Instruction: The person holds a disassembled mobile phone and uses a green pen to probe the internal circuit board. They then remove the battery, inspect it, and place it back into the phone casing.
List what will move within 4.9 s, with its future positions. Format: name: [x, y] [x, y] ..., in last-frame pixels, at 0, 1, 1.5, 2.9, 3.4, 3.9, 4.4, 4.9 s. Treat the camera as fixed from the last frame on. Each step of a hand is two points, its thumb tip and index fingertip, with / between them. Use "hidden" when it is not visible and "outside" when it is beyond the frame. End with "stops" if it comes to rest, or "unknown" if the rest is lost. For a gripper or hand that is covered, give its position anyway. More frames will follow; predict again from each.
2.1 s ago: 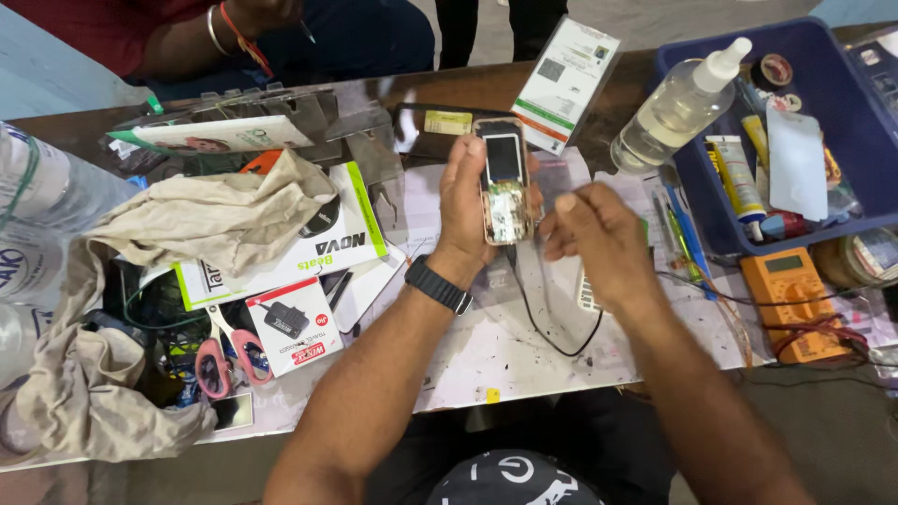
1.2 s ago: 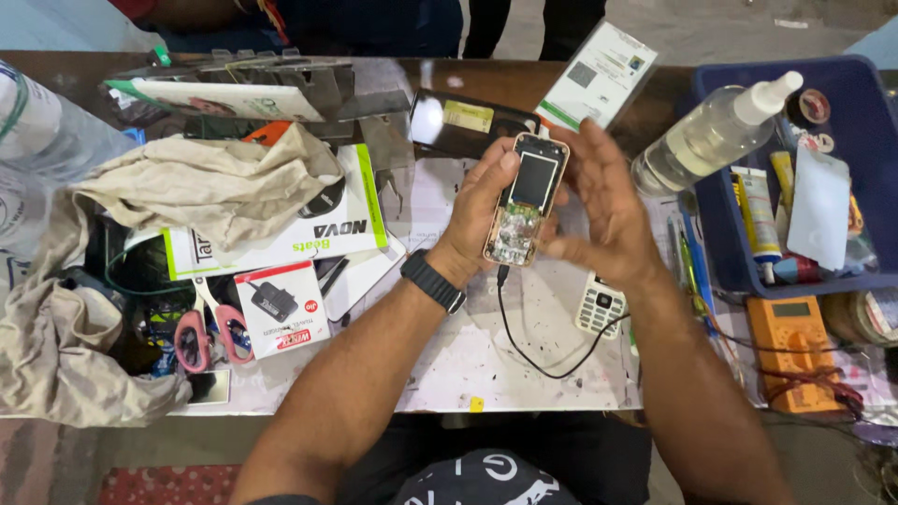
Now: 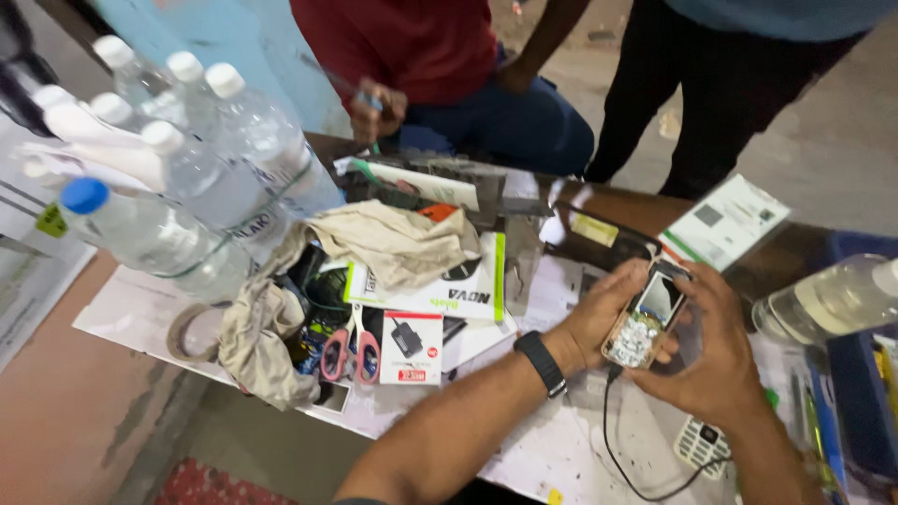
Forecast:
disassembled mobile phone: [645, 317] [644, 320] [660, 341] [657, 306] [650, 317] stops
left hand: [638, 265]/[662, 279] [630, 272]/[656, 280] [643, 290]/[671, 292] [635, 270]/[668, 270] [631, 274]/[662, 281] stops
right hand: [631, 374]/[678, 278] [629, 381]/[679, 284] [641, 394]/[698, 299] [637, 359]/[695, 274] [629, 372]/[686, 279] [633, 361]/[682, 292] [689, 321]/[691, 287] [682, 321]/[685, 288]

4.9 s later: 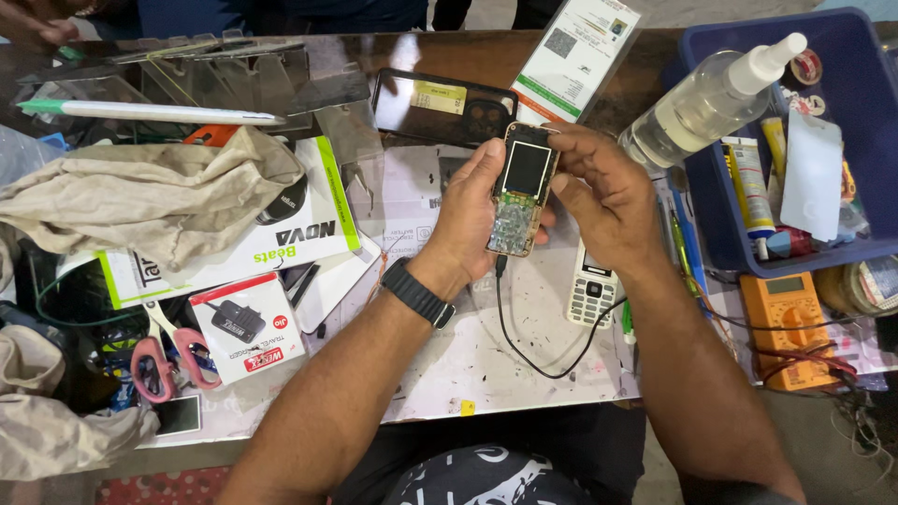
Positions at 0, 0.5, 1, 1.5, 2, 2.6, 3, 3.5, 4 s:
disassembled mobile phone: [522, 191] [521, 192] [520, 190] [515, 192] [508, 174] [509, 172] [512, 176] [511, 180] [528, 194]
left hand: [491, 142]/[528, 150] [495, 141]/[524, 153] [496, 141]/[518, 152] [495, 142]/[520, 154] [478, 132]/[505, 136] [475, 130]/[506, 131] [476, 131]/[510, 132] [479, 135]/[510, 132] [503, 142]/[537, 152]
right hand: [556, 182]/[554, 141] [538, 185]/[552, 144] [531, 200]/[549, 147] [523, 200]/[547, 152] [518, 223]/[525, 198] [524, 220]/[531, 205] [523, 231]/[528, 215] [518, 231]/[532, 221] [558, 165]/[562, 157]

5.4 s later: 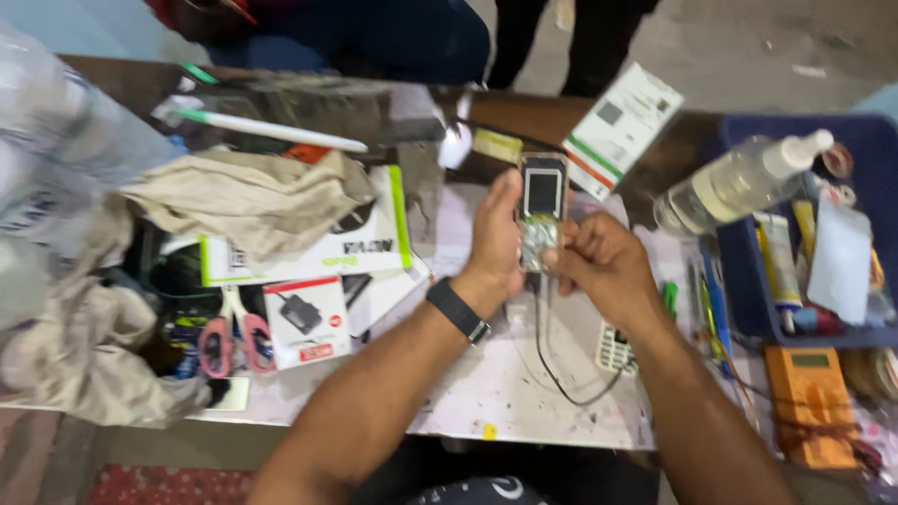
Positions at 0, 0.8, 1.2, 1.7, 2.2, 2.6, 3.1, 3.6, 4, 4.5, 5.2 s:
disassembled mobile phone: [542, 213] [551, 218] [554, 220] [560, 217] [551, 222] [540, 216] [528, 209] [537, 218] [541, 224] [546, 229] [546, 230]
left hand: [509, 172]/[543, 175] [517, 173]/[549, 180] [521, 176]/[559, 182] [526, 177]/[560, 183] [521, 180]/[555, 188] [509, 172]/[544, 178] [496, 162]/[531, 165] [509, 173]/[542, 183] [514, 179]/[548, 186] [523, 189]/[552, 192] [523, 185]/[555, 190]
right hand: [551, 257]/[577, 250] [548, 253]/[572, 201] [554, 253]/[574, 202] [558, 254]/[575, 201] [552, 257]/[567, 198] [550, 252]/[561, 203] [558, 252]/[557, 239] [555, 251]/[551, 254] [552, 255]/[550, 254] [552, 257]/[560, 260] [552, 254]/[558, 260]

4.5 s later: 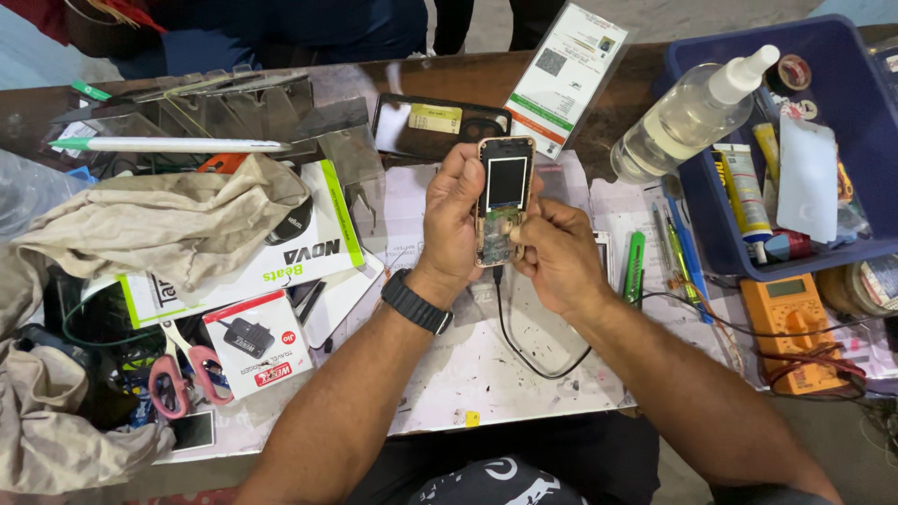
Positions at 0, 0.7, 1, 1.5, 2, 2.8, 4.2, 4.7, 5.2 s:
disassembled mobile phone: [504, 201] [505, 201] [505, 201] [505, 202] [501, 204] [493, 205] [467, 175] stops
black charging cable: [540, 373] [540, 373] [540, 373] [540, 373] [540, 373] [540, 373] [559, 367] [619, 324] [633, 326]
left hand: [469, 162]/[503, 161] [468, 158]/[506, 158] [468, 156]/[509, 155] [468, 156]/[506, 155] [464, 158]/[503, 155] [450, 161]/[479, 150] [417, 140]/[452, 127] stops
right hand: [518, 228]/[525, 231] [517, 225]/[523, 231] [517, 222]/[524, 229] [515, 223]/[522, 231] [516, 223]/[523, 231] [509, 221]/[510, 230] [496, 247]/[505, 235] [501, 237]/[512, 238] [506, 252]/[516, 236]

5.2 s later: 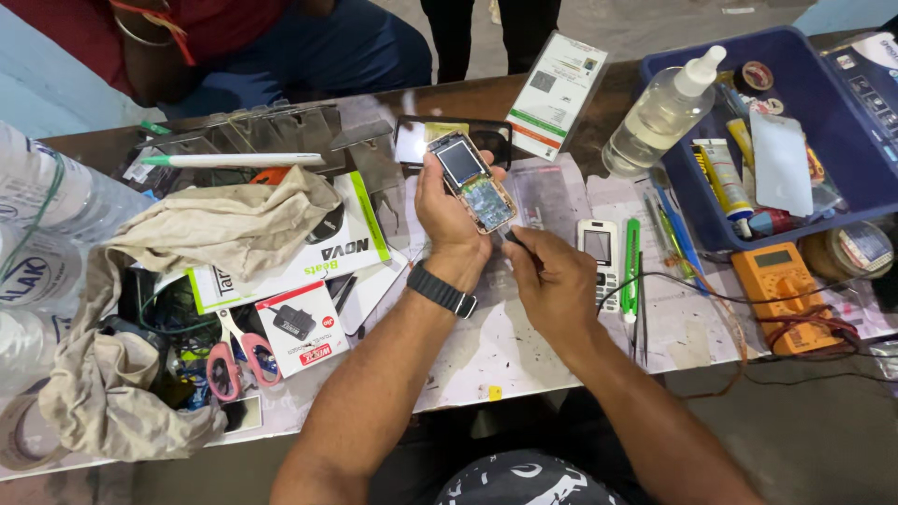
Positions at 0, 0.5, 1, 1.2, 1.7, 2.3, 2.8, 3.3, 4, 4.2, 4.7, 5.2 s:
black charging cable: [617, 289] [607, 291] [631, 339] [633, 337] [633, 338] [632, 338] [622, 266] [610, 274] [615, 277] [613, 277] [613, 275] [541, 331]
left hand: [424, 156]/[458, 145] [421, 153]/[461, 144] [411, 158]/[452, 149] [415, 161]/[456, 155] [414, 161]/[454, 152] [417, 163]/[459, 154] [428, 159]/[469, 150] [430, 164]/[469, 154] [423, 162]/[460, 146] [423, 161]/[460, 145] [425, 162]/[463, 146] [437, 161]/[476, 141]
right hand: [508, 245]/[515, 230] [620, 391]/[609, 402] [666, 468]/[644, 466] [662, 462]/[643, 458] [639, 461]/[628, 453] [617, 459]/[614, 445] [518, 272]/[526, 258] [497, 256]/[508, 246] [501, 253]/[510, 246] [501, 254]/[510, 247] [499, 255]/[510, 248] [517, 250]/[524, 231]

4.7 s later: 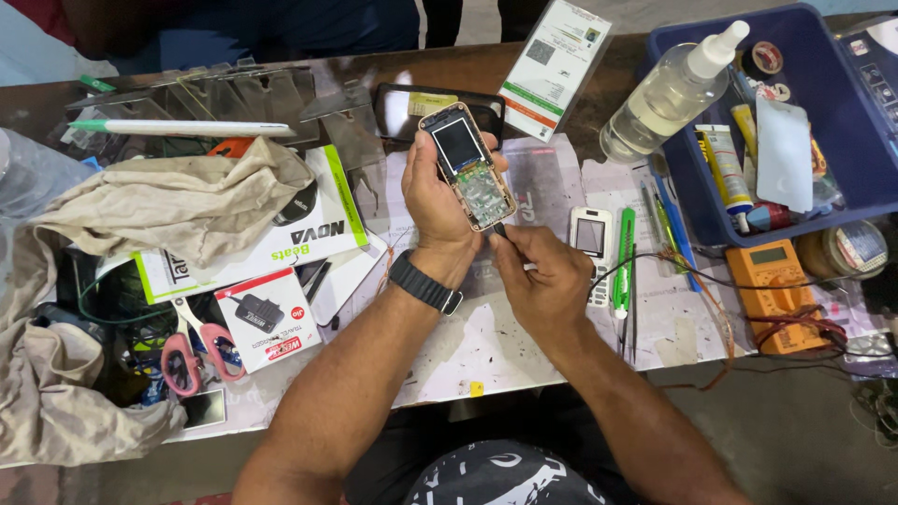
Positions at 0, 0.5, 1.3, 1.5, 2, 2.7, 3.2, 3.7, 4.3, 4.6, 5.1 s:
disassembled mobile phone: [467, 167] [478, 170] [506, 174] [502, 175] [490, 168] [481, 167] stops
black charging cable: [617, 267] [537, 324] [539, 333] [536, 332] [544, 322] [546, 328] stops
left hand: [417, 135]/[459, 118] [430, 134]/[474, 114] [460, 137]/[501, 135] [457, 130]/[495, 136] [439, 127]/[483, 118] [429, 130]/[476, 120] [431, 130]/[483, 122] [426, 129]/[474, 114] stops
right hand: [495, 240]/[507, 233] [514, 236]/[523, 216] [520, 224]/[515, 219] [516, 223]/[511, 217] [515, 229]/[509, 235] [514, 233]/[506, 239] [515, 232]/[511, 239] [517, 233]/[506, 235] [520, 235]/[517, 231] stops

